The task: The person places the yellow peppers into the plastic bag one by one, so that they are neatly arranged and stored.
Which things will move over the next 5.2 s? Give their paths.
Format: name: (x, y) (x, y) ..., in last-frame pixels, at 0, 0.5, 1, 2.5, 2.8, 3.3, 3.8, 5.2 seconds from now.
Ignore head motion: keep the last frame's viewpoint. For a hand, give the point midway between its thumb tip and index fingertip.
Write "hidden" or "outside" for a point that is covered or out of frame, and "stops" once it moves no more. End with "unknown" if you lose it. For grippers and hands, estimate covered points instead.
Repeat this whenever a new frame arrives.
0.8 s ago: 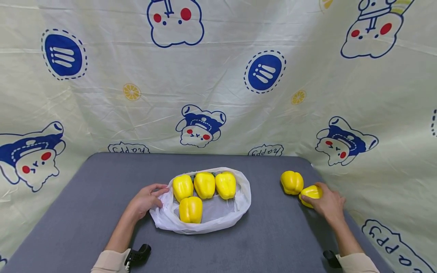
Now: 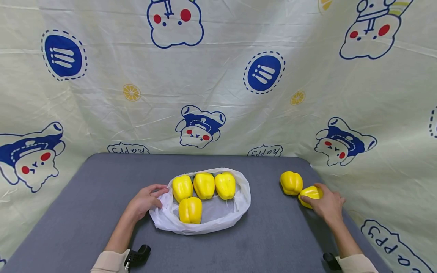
yellow bell pepper: (311, 196) (314, 197) (315, 190) (278, 176) (269, 175) (252, 175) (234, 181) (216, 204)
right hand: (315, 190) (318, 190) (319, 184) (281, 170) (272, 170) (255, 172) (237, 178) (221, 201)

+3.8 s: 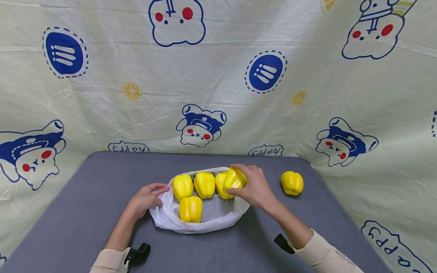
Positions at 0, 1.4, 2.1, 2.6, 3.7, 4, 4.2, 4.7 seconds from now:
yellow bell pepper: (235, 180) (217, 203) (215, 207) stops
right hand: (237, 178) (222, 200) (220, 205) stops

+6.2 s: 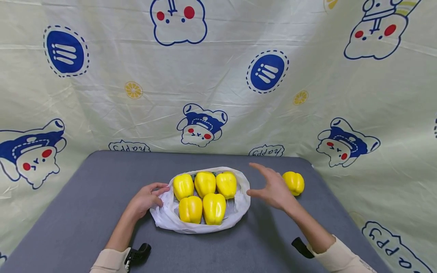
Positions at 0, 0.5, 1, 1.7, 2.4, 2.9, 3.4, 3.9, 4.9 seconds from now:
right hand: (257, 177) (274, 172) (288, 171) (297, 175) (298, 176) (298, 179) (299, 180) (298, 180) (296, 176)

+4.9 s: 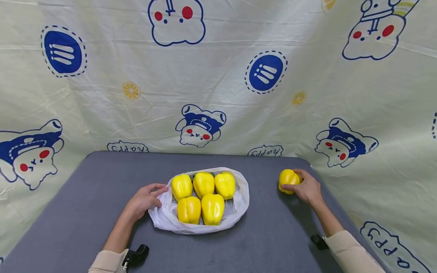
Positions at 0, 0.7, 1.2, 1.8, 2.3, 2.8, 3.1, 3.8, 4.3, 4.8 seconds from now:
yellow bell pepper: (290, 181) (274, 176) (259, 178) (241, 181) (235, 191) (235, 196) (236, 200) (234, 202) (231, 204) (231, 206)
right hand: (295, 176) (280, 172) (266, 175) (248, 179) (241, 190) (241, 196) (241, 199) (239, 200) (237, 202) (236, 205)

